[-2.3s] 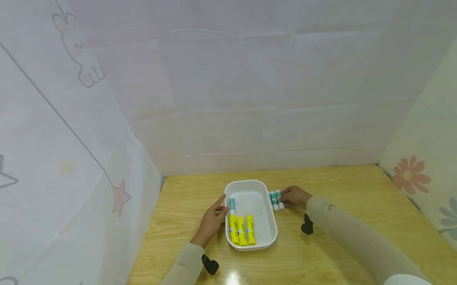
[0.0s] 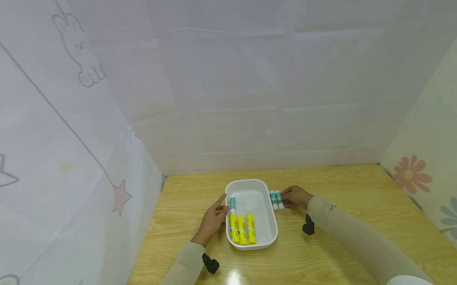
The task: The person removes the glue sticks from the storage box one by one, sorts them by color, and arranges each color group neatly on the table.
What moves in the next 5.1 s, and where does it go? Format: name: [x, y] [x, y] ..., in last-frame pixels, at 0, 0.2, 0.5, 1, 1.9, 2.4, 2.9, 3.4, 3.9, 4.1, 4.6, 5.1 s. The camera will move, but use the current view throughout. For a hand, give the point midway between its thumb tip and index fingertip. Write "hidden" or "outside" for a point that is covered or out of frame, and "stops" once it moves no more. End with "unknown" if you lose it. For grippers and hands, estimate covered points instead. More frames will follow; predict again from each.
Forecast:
right hand: [276, 197] [276, 197] [277, 196] [278, 196] [272, 184] [255, 180] [244, 189] [241, 198] [239, 200] [238, 200] [232, 201] [227, 205]

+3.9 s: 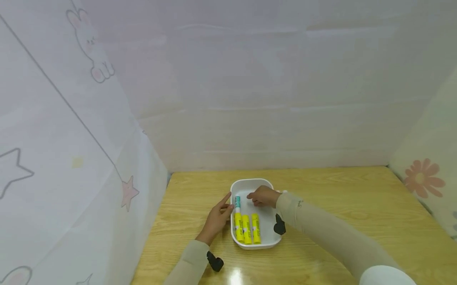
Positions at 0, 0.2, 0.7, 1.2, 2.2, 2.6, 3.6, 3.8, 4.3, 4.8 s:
teal and white glue stick: [238, 204] [238, 204] [238, 204] [237, 203] [237, 201] [245, 193] [287, 178] [291, 182] [294, 196] [292, 197]
right hand: [244, 199] [242, 199] [236, 200] [231, 203] [231, 201] [239, 193] [282, 177] [287, 180] [288, 192] [287, 194]

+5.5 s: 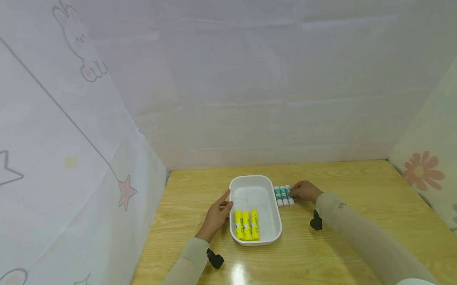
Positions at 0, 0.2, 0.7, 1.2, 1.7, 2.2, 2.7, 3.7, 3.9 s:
right hand: [284, 194] [284, 194] [284, 192] [286, 188] [283, 177] [265, 183] [253, 209] [249, 218] [248, 218]

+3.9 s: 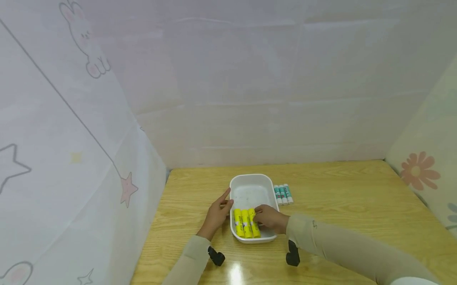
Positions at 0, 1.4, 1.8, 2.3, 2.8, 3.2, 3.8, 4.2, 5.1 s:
yellow glue stick: [254, 223] [252, 220] [252, 219] [250, 215] [249, 213] [250, 209] [263, 201] [280, 200] [289, 209]
right hand: [248, 216] [246, 213] [246, 212] [244, 208] [244, 205] [246, 202] [259, 194] [276, 192] [285, 201]

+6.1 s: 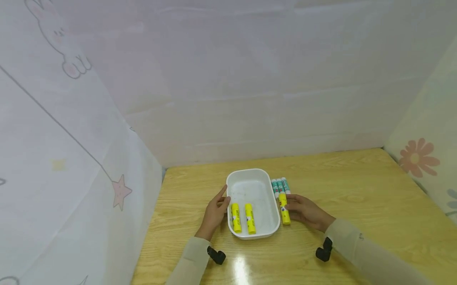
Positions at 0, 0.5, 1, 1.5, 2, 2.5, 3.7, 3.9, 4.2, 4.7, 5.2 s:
yellow glue stick: [250, 219] [250, 219] [250, 219] [250, 219] [250, 219] [250, 219] [250, 219] [245, 228] stops
right hand: [279, 201] [276, 203] [274, 205] [276, 204] [275, 191] [258, 190] [243, 209] [241, 212] [240, 213] stops

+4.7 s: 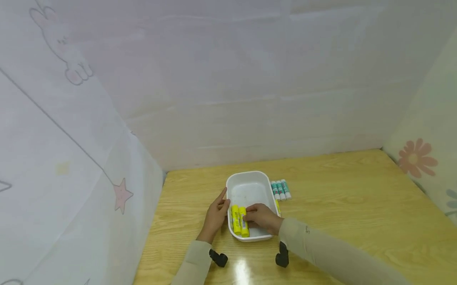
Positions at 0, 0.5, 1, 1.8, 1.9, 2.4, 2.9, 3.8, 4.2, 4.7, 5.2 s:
yellow glue stick: [243, 222] [244, 222] [243, 222] [241, 213] [241, 211] [245, 206] [254, 198] [290, 199] [288, 206] [287, 212] [286, 212]
right hand: [238, 215] [238, 215] [237, 215] [237, 204] [238, 203] [242, 198] [251, 191] [286, 191] [283, 197] [281, 204] [279, 205]

